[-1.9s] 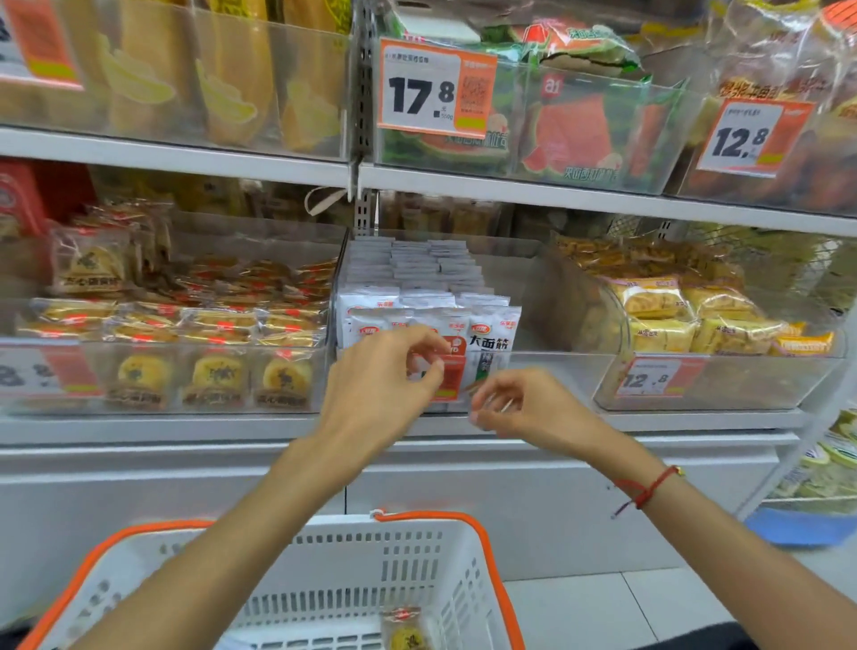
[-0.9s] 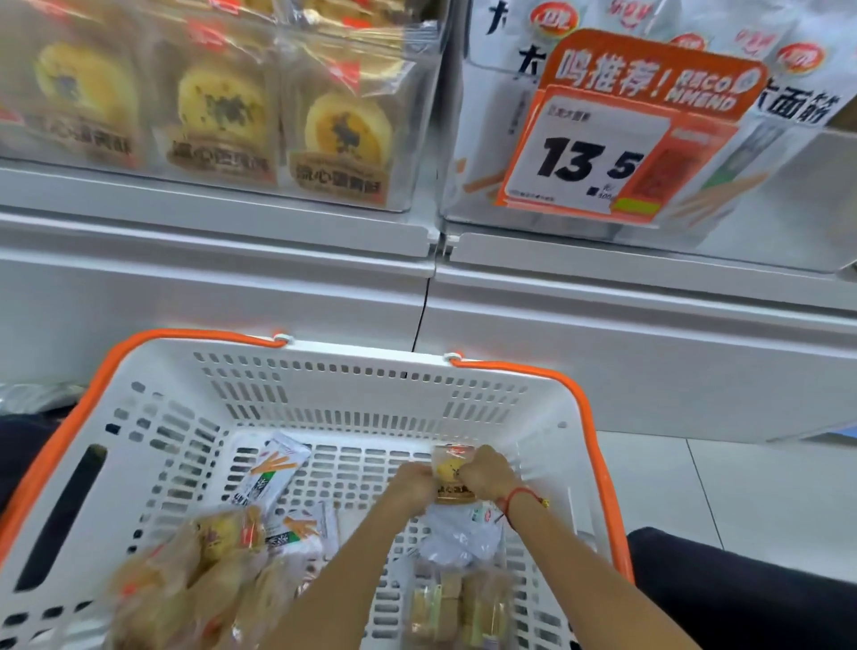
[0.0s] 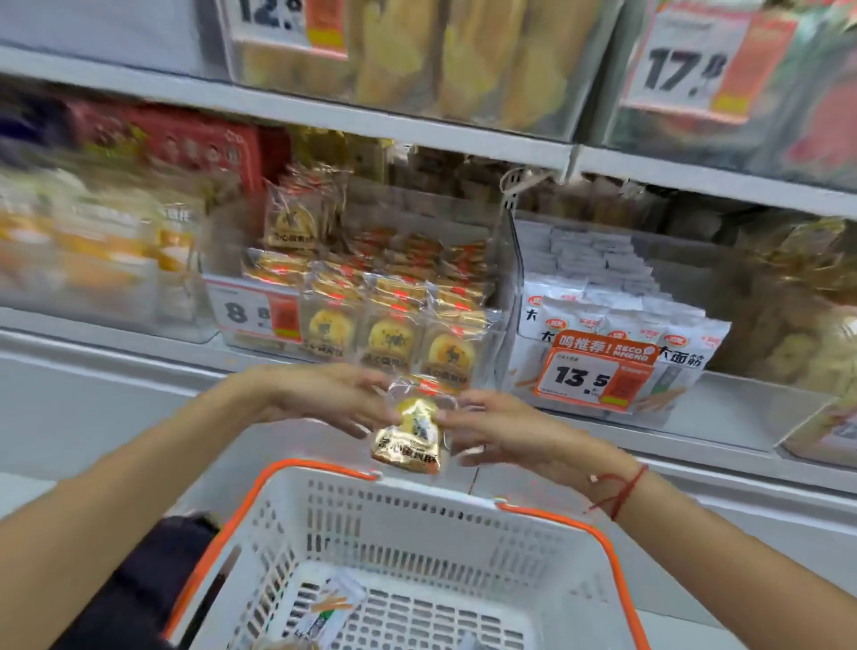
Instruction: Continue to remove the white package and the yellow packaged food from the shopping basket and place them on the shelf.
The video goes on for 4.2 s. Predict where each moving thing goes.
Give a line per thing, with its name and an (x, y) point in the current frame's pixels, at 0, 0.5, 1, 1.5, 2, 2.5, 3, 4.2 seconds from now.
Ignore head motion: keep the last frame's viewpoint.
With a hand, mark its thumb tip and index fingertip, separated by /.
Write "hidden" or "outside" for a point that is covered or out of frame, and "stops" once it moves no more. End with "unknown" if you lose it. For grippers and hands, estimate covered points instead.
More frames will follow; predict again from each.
yellow pastry in clear wrapper: (414, 426) (315, 226) (277, 231) (279, 231) (287, 231) stops
yellow pastry in clear wrapper: hidden hidden hidden hidden hidden outside outside (383, 457)
left hand: (404, 419)/(411, 398) (289, 212)/(277, 183) (252, 237)/(270, 227) (255, 248)/(268, 223) (282, 263)/(296, 245) (346, 550)/(352, 539) outside (373, 454)/(383, 435)
right hand: (425, 415)/(431, 420) (325, 219)/(346, 226) (290, 227)/(306, 224) (290, 238)/(304, 241) (319, 261)/(326, 250) (411, 580)/(410, 591) outside (376, 411)/(386, 388)

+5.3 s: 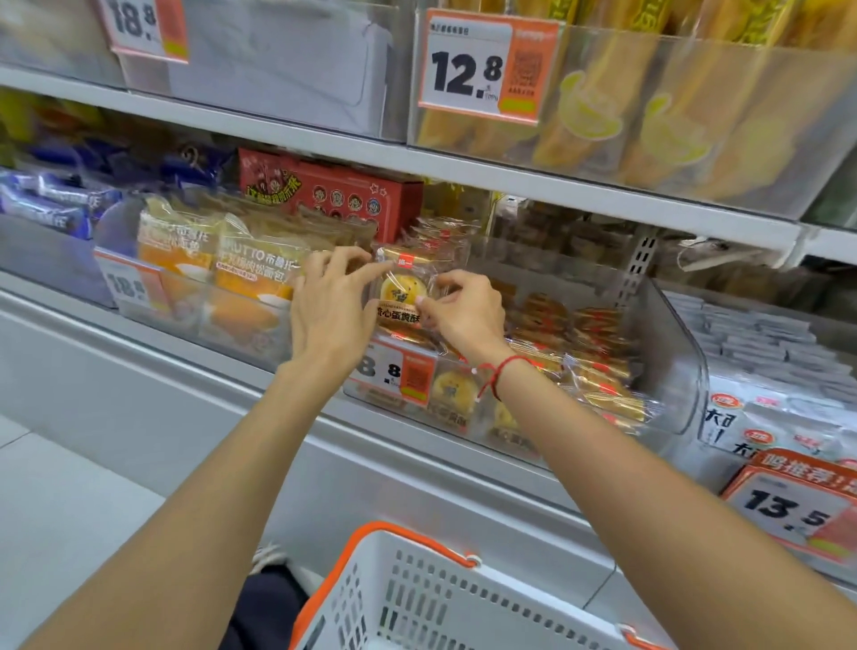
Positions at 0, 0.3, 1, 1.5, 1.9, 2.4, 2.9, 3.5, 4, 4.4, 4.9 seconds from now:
yellow pastry in clear wrapper: hidden hidden hidden outside outside outside (518, 592) (488, 341) (400, 302) (390, 310) (398, 317)
left hand: (374, 296)/(387, 260) (379, 289)/(389, 263) (397, 483)/(405, 482) outside outside outside (504, 618)/(481, 580) (461, 335)/(462, 321) (371, 284)/(365, 272) (361, 296)/(356, 290) (366, 290)/(365, 269)
right hand: (413, 291)/(431, 276) (408, 308)/(426, 296) (454, 533)/(446, 526) outside outside outside (571, 526)/(533, 563) (497, 350)/(510, 321) (420, 303)/(420, 306) (406, 319)/(409, 332) (440, 322)/(449, 307)

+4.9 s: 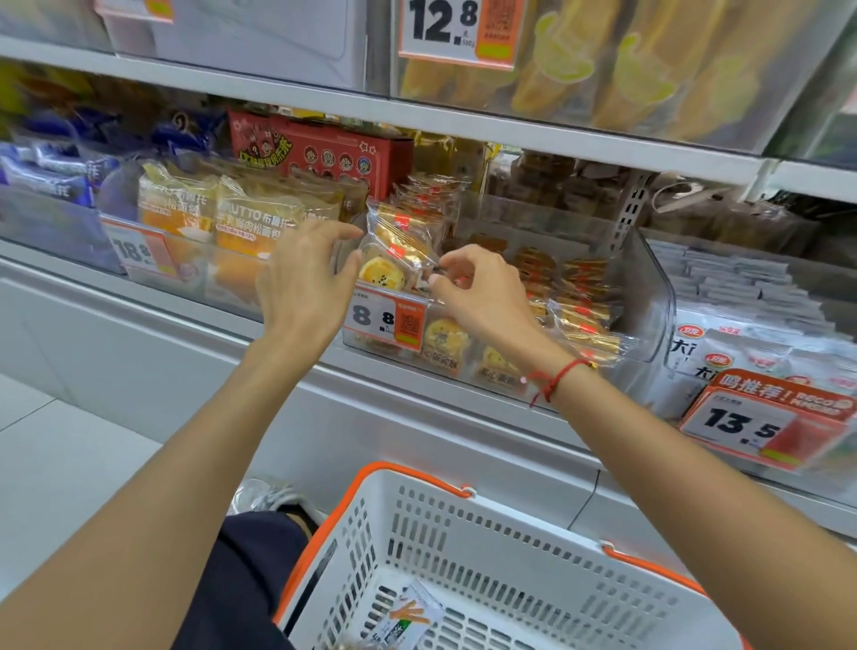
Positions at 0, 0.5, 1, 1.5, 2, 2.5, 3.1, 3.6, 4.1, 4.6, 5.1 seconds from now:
yellow pastry in clear wrapper: (388, 265) (381, 258) (383, 251) (386, 253) (385, 245) stops
yellow pastry in clear wrapper: hidden hidden hidden hidden hidden outside outside (504, 457) (517, 312) (508, 240) (484, 224)
left hand: (357, 241)/(355, 222) (359, 242)/(349, 239) (355, 239)/(353, 229) (357, 237)/(349, 216) (394, 400)/(399, 401) outside (424, 635)/(418, 581) (477, 460)/(481, 451) (522, 339)/(507, 320) (501, 242)/(477, 243) (406, 245)/(413, 227)
right hand: (428, 270)/(437, 257) (403, 247)/(404, 250) (401, 248)/(406, 250) (409, 257)/(413, 257) (445, 416)/(441, 421) outside outside/(444, 630) (513, 394)/(489, 426) (515, 309)/(524, 296) (492, 240)/(504, 252) (479, 221)/(499, 193)

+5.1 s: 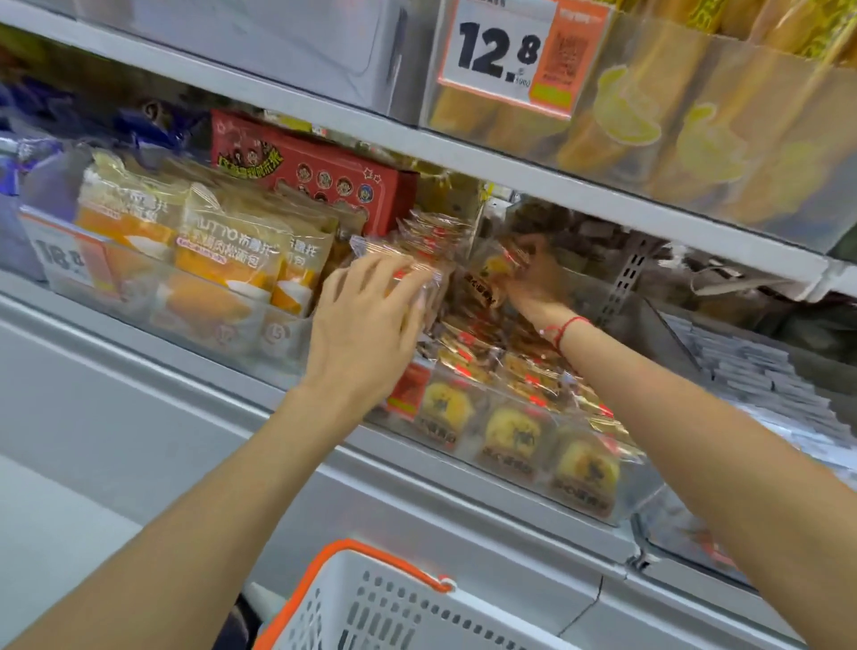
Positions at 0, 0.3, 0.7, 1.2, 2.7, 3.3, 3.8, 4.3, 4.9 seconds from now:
yellow pastry in clear wrapper: hidden hidden hidden hidden outside (464, 646) (537, 458) (533, 304) (486, 271)
left hand: (414, 295)/(422, 274) (413, 297)/(419, 274) (414, 298)/(420, 274) (410, 301)/(421, 262) outside outside/(417, 636) (519, 478)/(516, 477) (416, 325)/(426, 301) (415, 319)/(434, 292)
right hand: (487, 270)/(510, 243) (488, 260)/(497, 226) (498, 281)/(490, 223) (482, 284)/(473, 250) outside (481, 612)/(488, 625) (552, 437)/(550, 409) (531, 312)/(546, 309) (501, 275)/(510, 278)

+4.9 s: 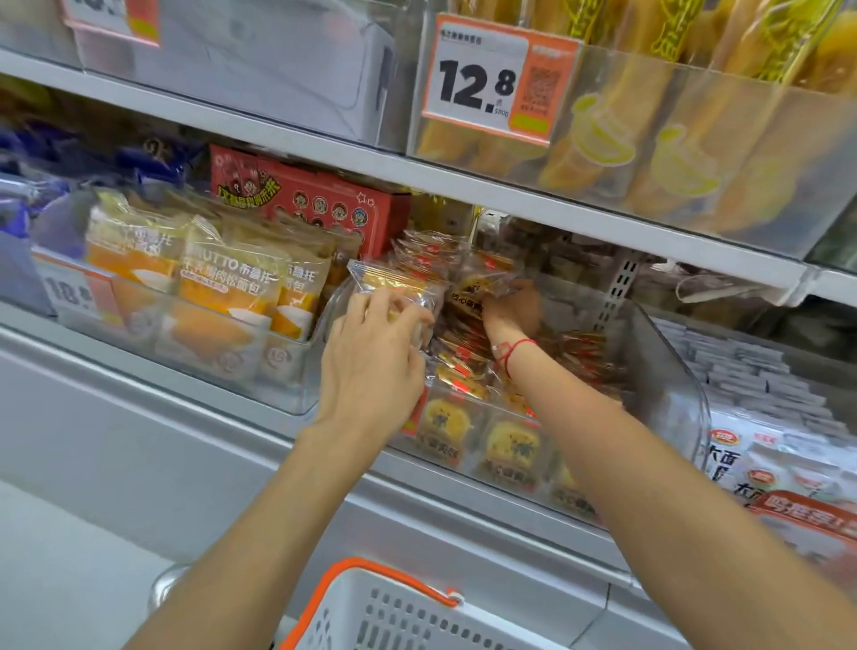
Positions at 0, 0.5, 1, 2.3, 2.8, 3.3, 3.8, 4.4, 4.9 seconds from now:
yellow pastry in clear wrapper: hidden hidden hidden outside outside outside (506, 647) (542, 353) (475, 293)
left hand: (411, 338)/(428, 311) (415, 344)/(430, 314) (415, 351)/(428, 321) (392, 585)/(398, 573) outside outside outside/(476, 621) (458, 355)/(450, 367) (397, 341)/(398, 336)
right hand: (494, 289)/(504, 291) (491, 298)/(490, 299) (473, 295)/(485, 298) (453, 590)/(442, 587) outside outside (518, 603)/(501, 642) (539, 373)/(558, 349) (470, 300)/(484, 302)

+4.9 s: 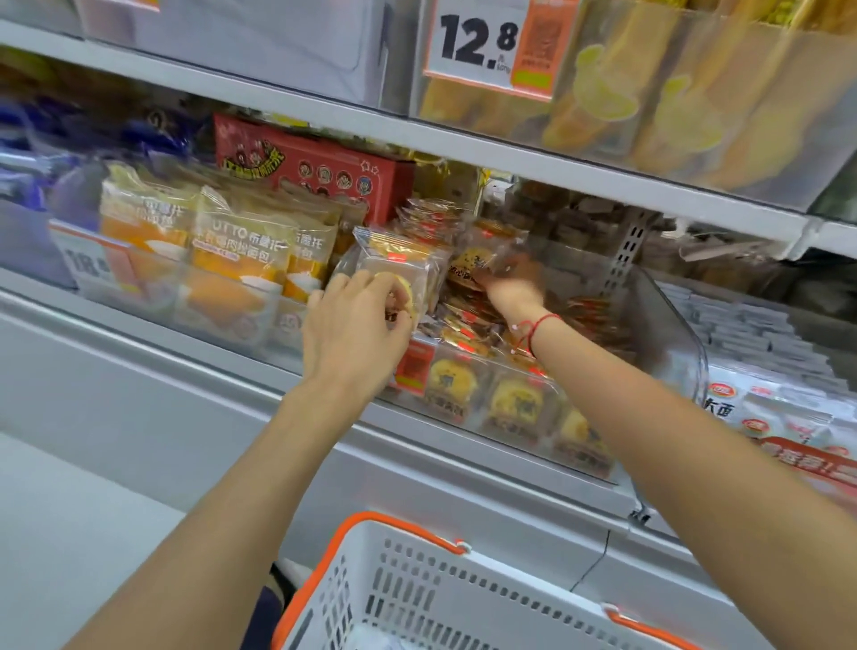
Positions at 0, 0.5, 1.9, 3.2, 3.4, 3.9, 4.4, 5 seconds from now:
yellow pastry in clear wrapper: (479, 259) (484, 264) (494, 275) (494, 275) (494, 275) hidden hidden hidden
yellow pastry in clear wrapper: outside outside outside (468, 577) (503, 467) (492, 267) (472, 279) (474, 282)
left hand: (404, 303)/(404, 299) (402, 308)/(412, 290) (371, 556)/(385, 555) (442, 573)/(432, 540) (480, 468)/(490, 447) (418, 311)/(422, 291) (414, 311)/(425, 293) (430, 322)/(433, 305)
right hand: (475, 266)/(488, 268) (490, 270)/(495, 283) (452, 556)/(440, 545) (478, 522)/(465, 513) (513, 459)/(519, 416) (500, 265)/(514, 268) (468, 274)/(493, 272) (498, 302)/(521, 270)

